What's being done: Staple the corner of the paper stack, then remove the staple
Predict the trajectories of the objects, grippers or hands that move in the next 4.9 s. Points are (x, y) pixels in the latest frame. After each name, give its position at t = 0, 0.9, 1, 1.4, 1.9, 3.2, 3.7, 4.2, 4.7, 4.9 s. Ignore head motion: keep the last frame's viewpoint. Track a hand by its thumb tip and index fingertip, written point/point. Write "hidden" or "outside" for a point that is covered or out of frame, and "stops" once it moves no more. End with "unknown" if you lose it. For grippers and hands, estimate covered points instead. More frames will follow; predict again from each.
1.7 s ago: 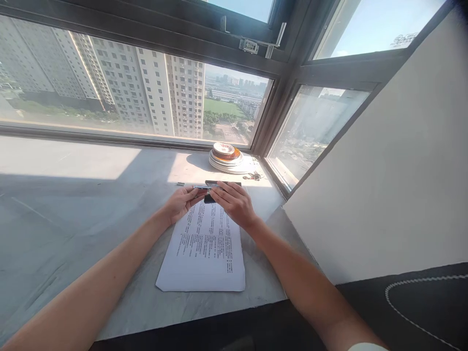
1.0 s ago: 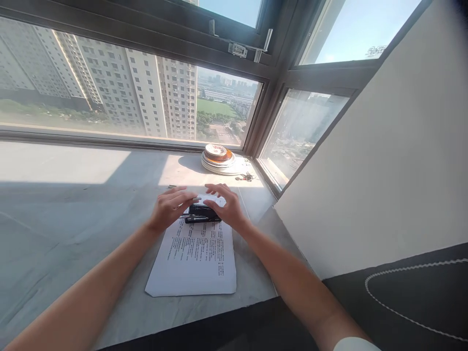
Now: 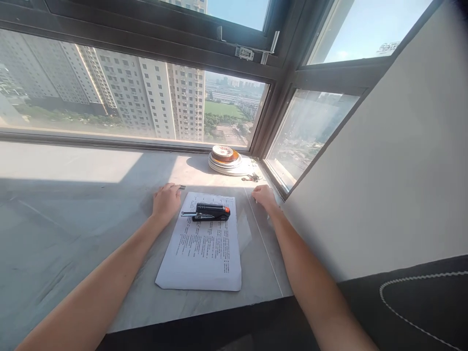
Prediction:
black stapler with orange button: (211, 213) (204, 207) (205, 207) (212, 202) (214, 201) (206, 213) (210, 225) stops
longer strip of staples: (181, 188) (182, 184) (185, 185) (185, 196) (189, 202) (184, 194) (185, 190) (181, 190) (178, 191) (176, 191)
shorter strip of staples: (196, 195) (178, 189) stops
left hand: (179, 194)/(182, 192) (185, 187)/(188, 183) (185, 186)/(190, 184) (197, 197)/(196, 192) (202, 204)/(200, 203) (194, 199)/(194, 195) (191, 188)/(193, 192) (144, 171)/(148, 189) (139, 177)/(138, 196) (163, 179)/(154, 197)
right hand: (255, 196)/(253, 197) (207, 214)/(200, 201) (208, 213)/(201, 200) (214, 208)/(207, 195) (215, 208)/(208, 195) (202, 217)/(198, 206) (257, 198)/(251, 196) (207, 206)/(209, 191) (175, 208)/(174, 192) (199, 210)/(195, 193)

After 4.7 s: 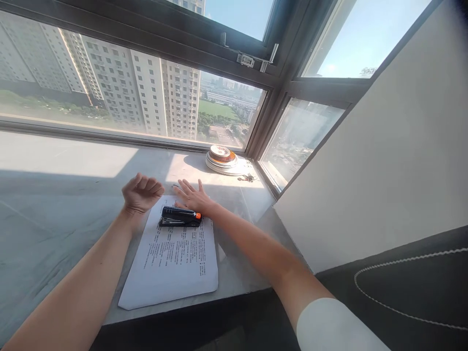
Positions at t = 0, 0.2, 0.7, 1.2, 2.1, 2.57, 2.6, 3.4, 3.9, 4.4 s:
black stapler with orange button: (181, 217) (181, 217) (181, 217) (235, 186) (234, 192) (234, 193) (234, 193) (227, 200) (225, 197) (229, 196)
stack of printed paper: (174, 253) (174, 253) (174, 253) (213, 253) (209, 256) (208, 252) (208, 252) (206, 262) (204, 267) (203, 268)
left hand: (142, 172)/(138, 191) (166, 175)/(156, 192) (204, 205)/(206, 201) (198, 203)/(205, 204) (197, 201)/(205, 201) (193, 200)/(202, 201) (193, 200)/(202, 201) (207, 206)/(212, 204) (209, 208)/(214, 205) (209, 210)/(213, 202)
right hand: (173, 205)/(173, 189) (197, 207)/(193, 190) (225, 191)/(217, 196) (237, 186)/(234, 177) (234, 192)/(229, 186) (229, 192)/(227, 189) (229, 192)/(226, 189) (225, 190)/(225, 199) (225, 189)/(224, 195) (224, 197)/(225, 197)

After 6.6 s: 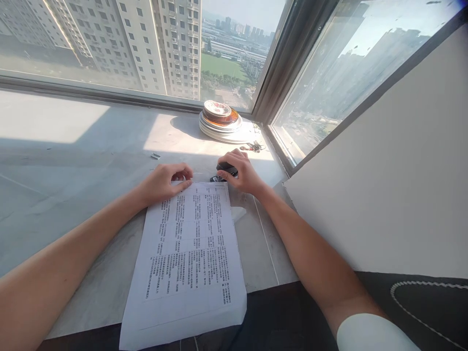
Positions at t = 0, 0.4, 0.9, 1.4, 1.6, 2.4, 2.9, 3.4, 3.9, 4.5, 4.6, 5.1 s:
black stapler with orange button: (226, 172) (226, 172) (226, 172) (225, 173) (225, 174) (221, 178) (223, 176) (223, 176) (221, 178) stops
stack of printed paper: (186, 255) (186, 256) (186, 256) (181, 261) (179, 264) (172, 267) (173, 260) (178, 257) stops
right hand: (218, 172)/(219, 169) (217, 171)/(220, 169) (217, 171)/(219, 170) (218, 171)/(219, 169) (218, 171)/(219, 169) (217, 177)/(213, 177) (220, 174)/(218, 175) (218, 178)/(215, 178) (215, 178)/(212, 184) (213, 178)/(211, 184) (214, 179)/(211, 184) (213, 183)/(205, 187)

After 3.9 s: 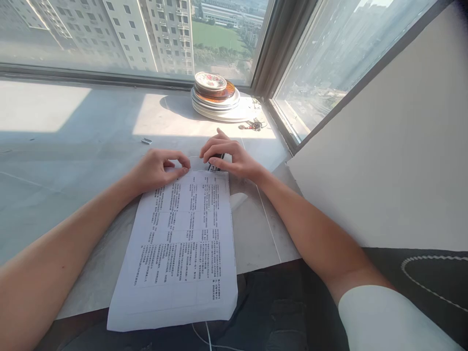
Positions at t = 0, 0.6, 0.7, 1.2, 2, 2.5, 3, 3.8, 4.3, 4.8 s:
right hand: (209, 160)/(208, 166) (207, 160)/(206, 167) (208, 160)/(206, 167) (208, 165)/(200, 170) (207, 168)/(203, 175) (207, 167)/(201, 174) (209, 159)/(202, 164) (208, 165)/(199, 171) stops

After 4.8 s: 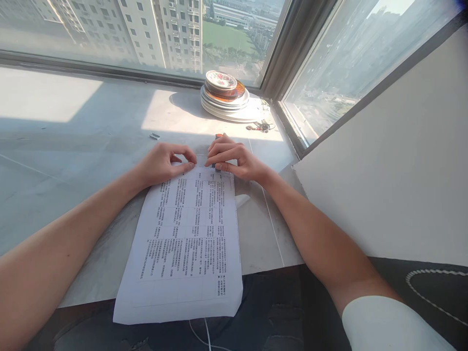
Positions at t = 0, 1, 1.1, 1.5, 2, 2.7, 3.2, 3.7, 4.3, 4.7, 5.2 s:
black stapler with orange button: (218, 161) (218, 159) (218, 159) (218, 148) (217, 143) (227, 147) (230, 141) (236, 135) stops
stack of printed paper: (186, 237) (186, 237) (186, 237) (187, 236) (186, 236) (186, 239) (186, 234) (194, 223) stops
left hand: (193, 166)/(195, 165) (194, 165)/(195, 165) (194, 165)/(195, 165) (194, 166)/(195, 165) (193, 166)/(195, 166) (191, 167)/(194, 169) (190, 165)/(193, 166) (186, 157)/(186, 160) (208, 175)/(213, 172) (189, 153)/(193, 156) (152, 150)/(161, 142)
right hand: (215, 164)/(206, 171) (215, 165)/(204, 172) (214, 166)/(204, 172) (213, 168)/(206, 175) (209, 174)/(203, 178) (224, 145)/(217, 137) (230, 142)/(224, 127) (234, 137)/(236, 129) stops

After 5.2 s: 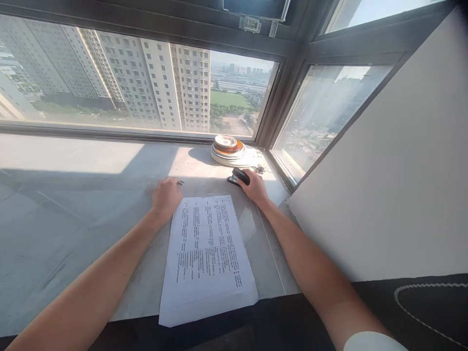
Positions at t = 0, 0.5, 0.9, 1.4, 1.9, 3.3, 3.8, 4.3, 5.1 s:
longer strip of staples: (180, 183) (183, 186) (185, 185) (192, 186) (202, 184) (187, 185) (188, 186) (189, 186) (188, 182)
left hand: (176, 191)/(183, 184) (179, 186)/(182, 189) (183, 186)/(186, 183) (191, 185)/(193, 180) (198, 183)/(200, 183) (184, 184)/(184, 188) (185, 183)/(185, 190) (186, 189)/(189, 186) (185, 183)/(186, 188)

